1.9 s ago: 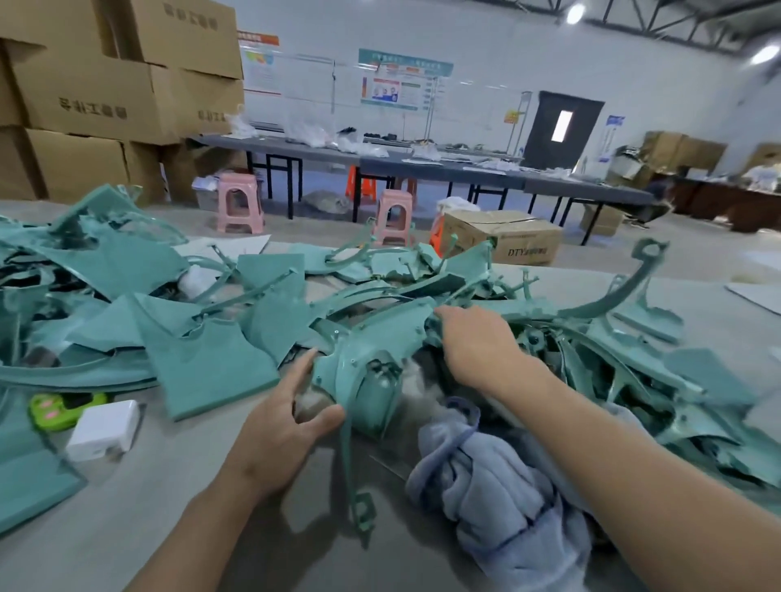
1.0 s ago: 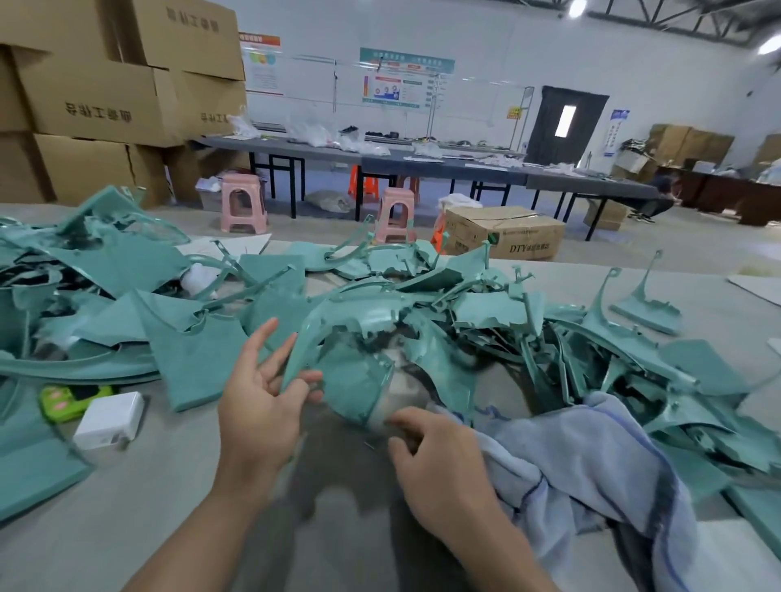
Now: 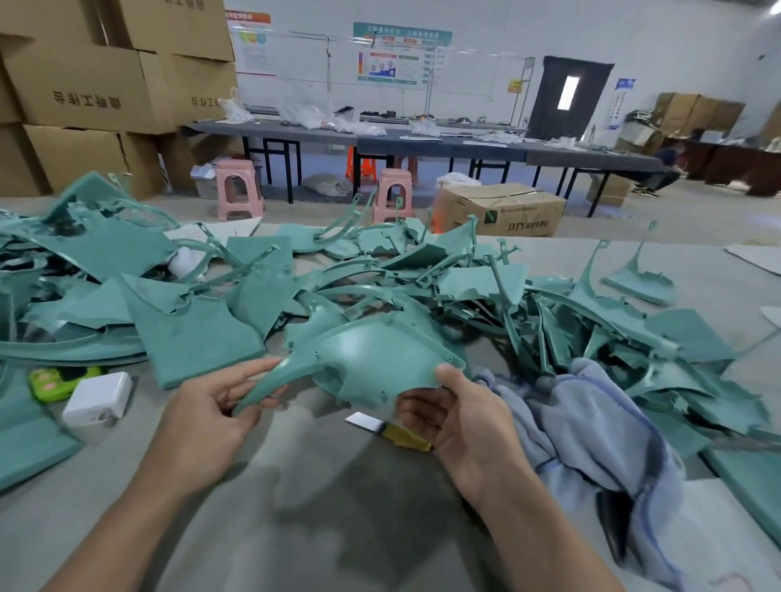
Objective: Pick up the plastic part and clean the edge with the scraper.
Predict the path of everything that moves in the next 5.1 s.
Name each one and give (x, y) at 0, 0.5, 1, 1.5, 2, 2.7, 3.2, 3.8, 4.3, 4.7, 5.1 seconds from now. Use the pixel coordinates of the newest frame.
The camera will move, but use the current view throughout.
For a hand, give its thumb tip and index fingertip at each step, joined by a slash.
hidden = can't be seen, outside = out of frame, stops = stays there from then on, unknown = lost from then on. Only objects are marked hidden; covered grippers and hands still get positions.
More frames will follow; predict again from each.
green plastic part with long arm: (372, 356) (320, 398) (298, 371) (300, 377) (307, 393) (298, 406) (302, 393) (285, 381) (275, 367) (288, 409) (262, 410)
yellow-handled scraper: (393, 432) (393, 432) (389, 431) (387, 431) (418, 366) (340, 404) (411, 374) (413, 358) (442, 357) (401, 372) (420, 370)
left hand: (261, 409)/(285, 361) (265, 367)/(288, 379) (293, 394)/(302, 354) (287, 412)/(314, 363) (274, 422)/(305, 361) (268, 423)/(306, 374) (273, 417)/(309, 376) (256, 409)/(292, 355) (257, 402)/(254, 401) (277, 403)/(283, 392) (260, 415)/(271, 394)
right hand: (437, 365)/(413, 376) (373, 405)/(366, 397) (342, 460)/(308, 420) (401, 415)/(411, 425) (421, 380)/(426, 386) (350, 416)/(360, 442) (417, 385)/(409, 413) (410, 376)/(400, 397) (439, 376)/(427, 400) (405, 381)/(404, 406) (430, 371)/(431, 398)

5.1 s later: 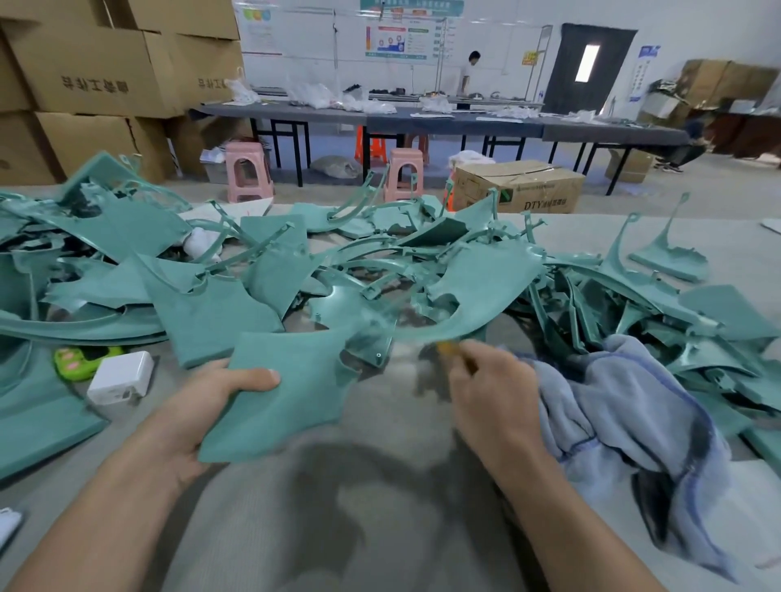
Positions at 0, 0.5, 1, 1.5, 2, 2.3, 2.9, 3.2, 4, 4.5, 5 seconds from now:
green plastic part with long arm: (283, 388) (230, 359) (269, 412) (269, 410) (270, 398) (266, 398) (269, 401) (263, 403) (267, 392) (268, 383) (273, 386)
yellow-handled scraper: (444, 348) (387, 375) (394, 378) (432, 347) (398, 364) (364, 398) (363, 398) (364, 409) (373, 387) (360, 391) (369, 385)
left hand: (281, 393)/(291, 372) (230, 357)/(247, 346) (262, 411)/(273, 404) (263, 407)/(279, 401) (264, 395)/(281, 384) (259, 394)/(281, 382) (263, 398)/(283, 385) (259, 397)/(281, 387) (258, 385)/(277, 372) (256, 378)/(274, 357) (264, 381)/(281, 363)
right hand: (453, 349)/(455, 377) (391, 390)/(384, 409) (410, 384)/(425, 413) (440, 353)/(441, 382) (404, 373)/(410, 403) (379, 408)/(389, 427) (376, 404)/(375, 429) (378, 413)/(370, 422) (387, 395)/(391, 422) (370, 403)/(373, 427) (375, 400)/(386, 425)

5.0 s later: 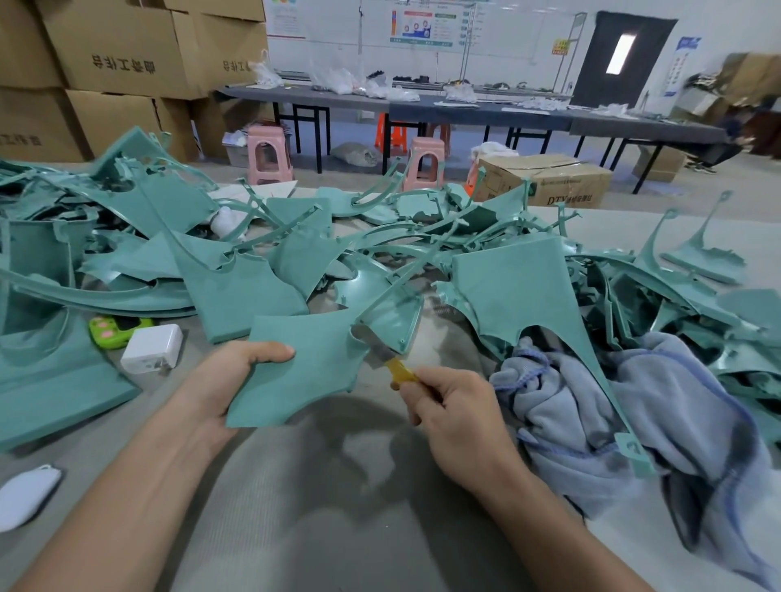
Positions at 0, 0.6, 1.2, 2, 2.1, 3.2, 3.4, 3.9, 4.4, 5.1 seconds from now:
green plastic part with long arm: (301, 364) (303, 364) (317, 352) (351, 347) (371, 362) (364, 335) (363, 331) (374, 350) (381, 370) (359, 339)
yellow-handled scraper: (397, 369) (409, 362) (378, 375) (419, 342) (435, 333) (430, 338) (420, 341) (431, 350) (422, 367) (393, 356)
left hand: (293, 359)/(309, 342) (292, 354)/(307, 339) (311, 341)/(314, 345) (340, 341)/(352, 336) (362, 361)/(362, 340) (349, 354)/(347, 366) (345, 350)/(342, 358) (370, 366)/(395, 367) (408, 384)/(360, 305) (357, 345)/(353, 342)
right hand: (402, 384)/(413, 409) (413, 375)/(412, 399) (383, 390)/(392, 416) (407, 362)/(393, 375) (422, 352)/(407, 364) (425, 354)/(424, 388) (422, 360)/(417, 389) (421, 367)/(408, 375) (420, 386)/(415, 406) (392, 372)/(390, 409)

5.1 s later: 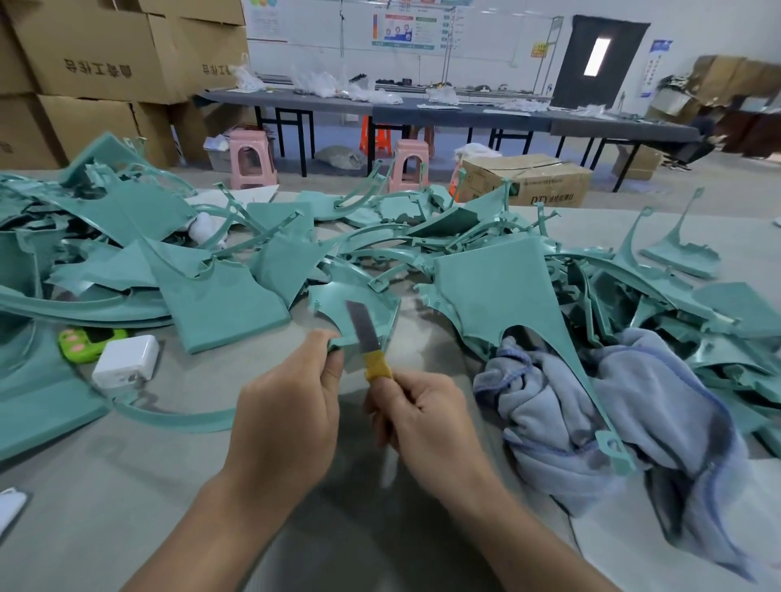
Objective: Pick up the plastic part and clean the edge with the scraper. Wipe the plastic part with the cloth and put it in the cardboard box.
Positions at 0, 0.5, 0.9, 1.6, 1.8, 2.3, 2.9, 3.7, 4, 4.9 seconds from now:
green plastic part with long arm: (339, 345) (358, 346) (384, 370) (327, 333) (348, 346) (353, 355) (341, 355) (315, 353) (316, 350) (331, 368)
yellow-handled scraper: (375, 361) (431, 353) (431, 357) (431, 365) (426, 386) stops
blue-grey cloth: (616, 415) (616, 415) (616, 415) (616, 415) (639, 409) (513, 375) (677, 383) (592, 447) (553, 404) (527, 333)
left hand: (337, 351)/(334, 348) (328, 350)/(329, 348) (389, 394)/(413, 386) (333, 352)/(333, 354) (349, 366)/(345, 371) (349, 389)/(352, 376) (330, 389)/(323, 380) (336, 406)/(327, 406) (327, 405)/(306, 396) (308, 337)/(341, 357)
right hand: (375, 377)/(373, 415) (431, 364)/(427, 403) (454, 340)/(434, 382) (409, 392)/(417, 396) (509, 428)/(506, 377) (481, 338)/(457, 313) (719, 307)/(730, 301) (362, 354)/(347, 337) (380, 315)/(372, 314) (496, 265)/(486, 268)

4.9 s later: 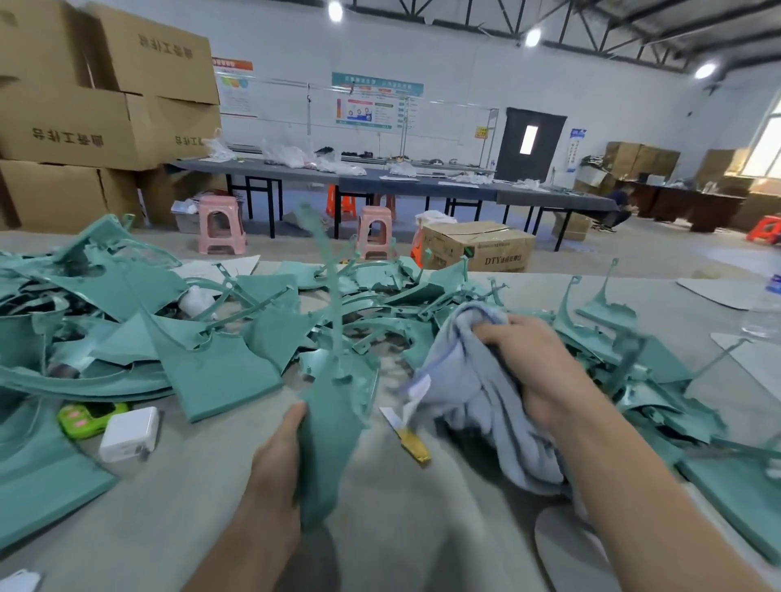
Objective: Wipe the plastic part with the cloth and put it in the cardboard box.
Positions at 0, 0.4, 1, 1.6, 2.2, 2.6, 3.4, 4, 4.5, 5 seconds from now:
green plastic part with long arm: (330, 427) (363, 455) (305, 437) (303, 456) (355, 416) (351, 396) (309, 402) (313, 378) (324, 406) (300, 394)
blue-grey cloth: (488, 391) (532, 463) (493, 473) (485, 472) (511, 461) (510, 453) (466, 379) (497, 441) (522, 457) (498, 449)
left hand: (309, 401)/(338, 417) (362, 424)/(376, 411) (280, 389)/(352, 404) (310, 399)/(356, 410) (303, 392)/(362, 403) (375, 428)/(373, 406) (307, 454)/(313, 385) (356, 411)/(357, 398) (357, 431)/(365, 417) (351, 414)/(344, 388)
right hand: (462, 337)/(455, 340) (387, 402)/(384, 392) (347, 503)/(314, 469) (348, 480)/(320, 423) (401, 405)/(408, 395) (409, 403)/(405, 399) (442, 317)/(447, 320) (379, 371)/(398, 352) (379, 394)/(360, 386) (363, 450)/(315, 378)

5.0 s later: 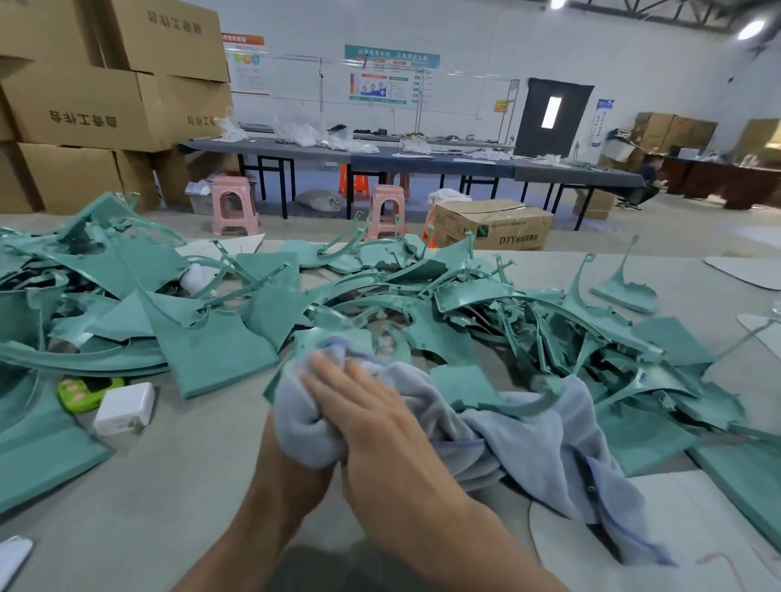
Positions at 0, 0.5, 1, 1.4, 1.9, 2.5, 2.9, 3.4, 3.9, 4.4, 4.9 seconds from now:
green plastic part with long arm: (287, 372) (278, 365) (309, 386) (302, 378) (363, 418) (334, 384) (378, 387) (331, 386) (417, 428) outside hidden
blue-grey cloth: (488, 433) (540, 469) (540, 469) (540, 469) (540, 469) (540, 469) (540, 469) (540, 469) (540, 469) (540, 469) hidden
green plastic part with long arm: (464, 387) (464, 387) (462, 411) (430, 312) (407, 344) (407, 344) (407, 344) (407, 344) (407, 344) (407, 344) hidden
left hand: (340, 394)/(332, 368) (286, 392)/(290, 383) (299, 413)/(290, 443) (294, 408)/(289, 413) (336, 409)/(355, 379) (332, 399)/(335, 377) (379, 442)/(375, 367) (320, 392)/(294, 340) (384, 397)/(382, 365) outside unknown
right hand: (345, 431)/(296, 356) (481, 358)/(468, 332) (551, 453)/(531, 419) (526, 309)/(519, 305) (366, 400)/(359, 384) (381, 399)/(382, 380) (384, 413)/(373, 386) (366, 418)/(371, 368) (434, 415)/(422, 409) outside/(776, 545) unknown

